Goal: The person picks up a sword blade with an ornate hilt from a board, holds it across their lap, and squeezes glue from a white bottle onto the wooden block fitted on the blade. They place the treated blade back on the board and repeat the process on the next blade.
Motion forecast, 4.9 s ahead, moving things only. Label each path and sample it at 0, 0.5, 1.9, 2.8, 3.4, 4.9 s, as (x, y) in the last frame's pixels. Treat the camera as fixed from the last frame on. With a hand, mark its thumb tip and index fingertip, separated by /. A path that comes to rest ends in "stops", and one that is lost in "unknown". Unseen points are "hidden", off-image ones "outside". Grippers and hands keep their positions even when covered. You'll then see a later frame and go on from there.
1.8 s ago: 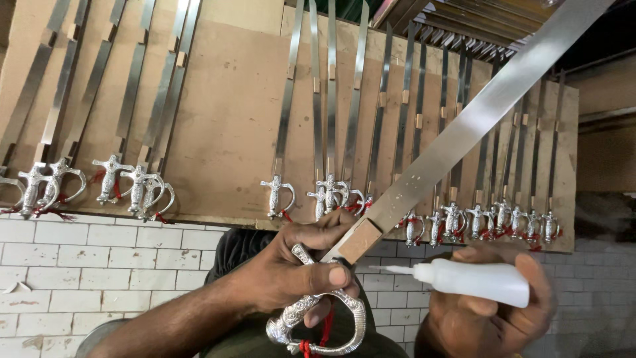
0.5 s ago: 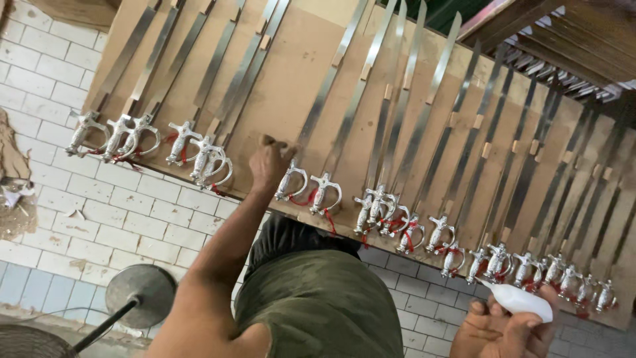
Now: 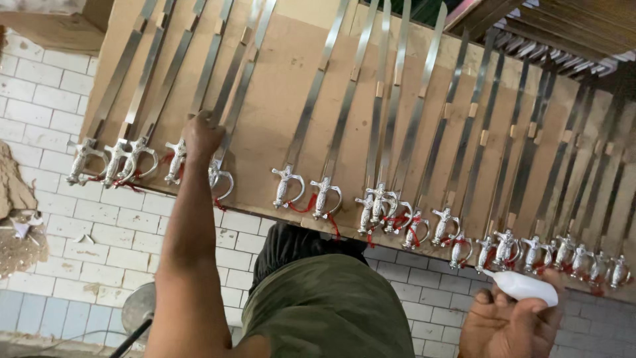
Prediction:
white glue bottle: (523, 287) (535, 285) outside outside outside (624, 339)
sword with ornate silver hilt: (231, 80) (259, 85) (359, 311) (417, 328) (417, 326) (484, 200)
left hand: (221, 119)/(213, 104) (228, 135)/(227, 138) (273, 317)/(278, 289) (334, 324)/(313, 327) (333, 325)/(316, 333) (437, 249)/(442, 225)
right hand: (541, 308)/(544, 285) (560, 309)/(561, 280) outside outside outside outside

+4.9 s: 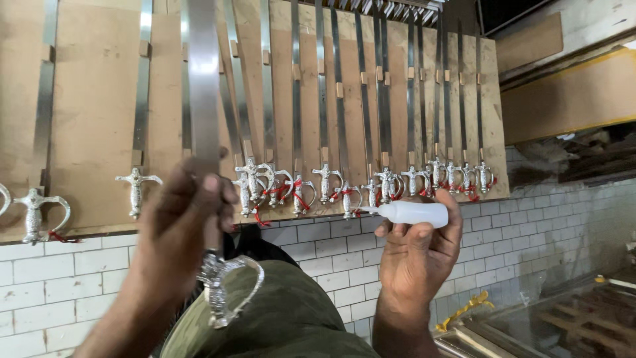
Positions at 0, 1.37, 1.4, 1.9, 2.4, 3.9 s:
white glue bottle: (412, 213) (160, 263) (158, 264) (255, 232) (205, 265) (254, 219)
sword with ornate silver hilt: (204, 109) (266, 156) (265, 156) (290, 127) (290, 81) (123, 66)
left hand: (216, 187)/(228, 162) (40, 336)/(64, 271) (40, 335)/(63, 271) (7, 346)/(82, 305) (35, 314)/(128, 266) (86, 184)/(95, 166)
right hand: (426, 232)/(443, 195) (148, 286)/(191, 227) (148, 283)/(190, 226) (234, 274)/(305, 195) (183, 305)/(257, 224) (248, 238)/(291, 198)

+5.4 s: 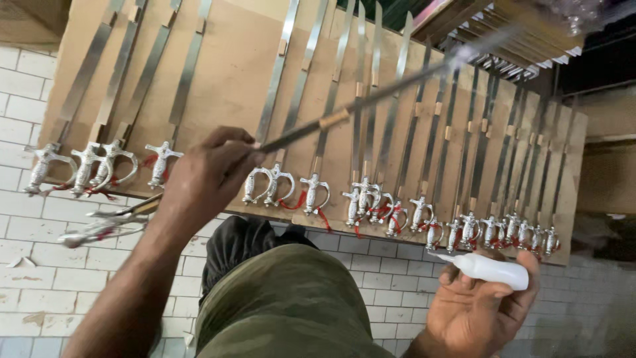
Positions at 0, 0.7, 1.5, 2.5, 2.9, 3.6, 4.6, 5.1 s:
white glue bottle: (489, 271) (577, 315) (609, 318) (573, 312) (587, 314) (591, 316) (498, 285) (498, 279)
sword with ornate silver hilt: (278, 144) (388, 284) (414, 290) (418, 300) (418, 300) (416, 288) (431, 268) (352, 139)
left hand: (257, 157)/(253, 153) (358, 304)/(371, 284) (392, 306)/(395, 288) (410, 321)/(391, 302) (410, 320)/(390, 303) (405, 309)/(392, 287) (434, 287)/(418, 284) (377, 121)/(379, 131)
right hand: (504, 288)/(518, 266) (585, 335)/(624, 313) (612, 329)/outside (585, 328)/(614, 308) (592, 325)/(632, 314) (595, 334)/(621, 323) (475, 285)/(517, 299) (491, 290)/(530, 284)

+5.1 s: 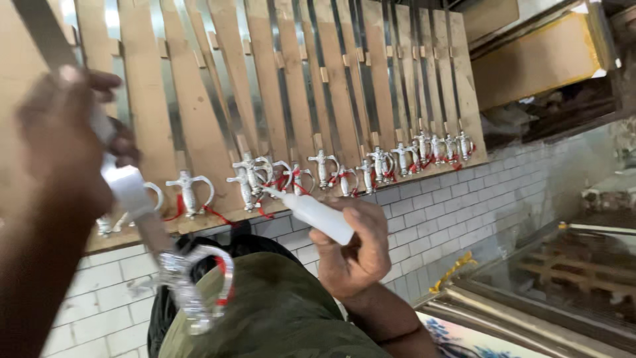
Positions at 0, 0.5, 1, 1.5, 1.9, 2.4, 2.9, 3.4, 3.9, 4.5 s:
white glue bottle: (318, 217) (331, 237) (172, 272) (5, 298) (84, 291) (146, 306) (64, 317) (146, 254) (282, 232) (280, 241)
sword with ornate silver hilt: (89, 114) (212, 132) (88, 162) (61, 178) (52, 157) (0, 99) (49, 96) (91, 76) (21, 93) (21, 93)
left hand: (85, 78)/(113, 91) outside/(140, 300) outside outside outside outside outside (29, 247)/(49, 225) (10, 159)/outside outside
right hand: (317, 232)/(349, 208) (328, 257)/(366, 217) (161, 306)/(211, 227) outside/(47, 233) (53, 328)/(140, 244) (126, 337)/(199, 268) (50, 343)/(111, 267) (128, 276)/(191, 216) (282, 210)/(326, 194) (273, 247)/(316, 223)

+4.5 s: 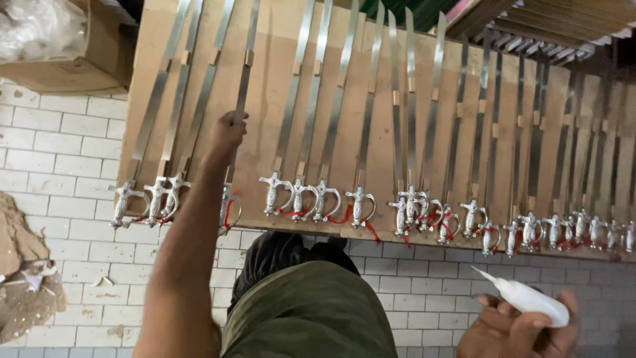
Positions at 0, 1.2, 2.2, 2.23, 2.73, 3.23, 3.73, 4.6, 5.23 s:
white glue bottle: (530, 301) (523, 324) (502, 321) (502, 322) (511, 324) (459, 343) (458, 279) (475, 294) (417, 297)
sword with ornate silver hilt: (241, 99) (307, 274) (316, 285) (316, 284) (317, 285) (324, 266) (260, 136) (343, 155) (402, 173)
left hand: (247, 115)/(250, 107) (274, 333)/(275, 265) (300, 301)/(310, 257) (298, 301)/(309, 257) (297, 306)/(310, 260) (309, 292)/(308, 250) (266, 161)/(252, 161) (330, 275)/(331, 238) (322, 316)/(331, 298)
right hand: (544, 310)/(562, 297) (528, 328)/(587, 318) (508, 338)/(551, 319) (508, 339)/(551, 319) (521, 337)/(560, 321) (470, 314)/(453, 300) (470, 305)/(483, 280) (480, 317)/(496, 287) (420, 311)/(454, 274)

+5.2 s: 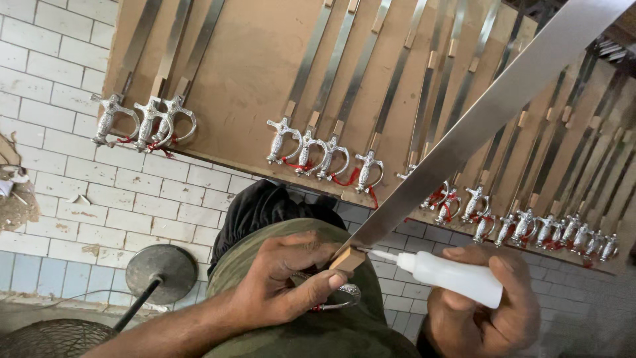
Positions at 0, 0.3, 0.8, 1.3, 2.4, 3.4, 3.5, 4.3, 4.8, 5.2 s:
white glue bottle: (453, 277) (452, 281) (507, 282) (478, 281) (507, 276) (480, 252) (482, 254) (531, 256) outside outside
sword with ornate silver hilt: (467, 134) (468, 148) (496, 164) (535, 215) (509, 128) (276, 43) stops
sword with ornate silver hilt: (207, 30) (207, 30) (207, 30) (207, 30) (207, 30) (207, 30) (207, 30) (269, 22) (386, 224) (425, 278)
left hand: (339, 280)/(348, 262) (337, 284)/(348, 256) (343, 288)/(357, 255) (354, 288)/(379, 257) (373, 285)/(378, 277) (213, 65)/(194, 44) (201, 51)/(188, 27) (266, 47)/(262, 55) (379, 229)/(386, 222) (394, 297)/(398, 273)
right hand: (455, 293)/(503, 261) (451, 295)/(499, 271) (526, 312)/(549, 265) (488, 298)/(538, 262) (507, 296)/(554, 266) (497, 268)/(505, 249) (499, 271)/(508, 251) (552, 280)/(564, 249) outside outside

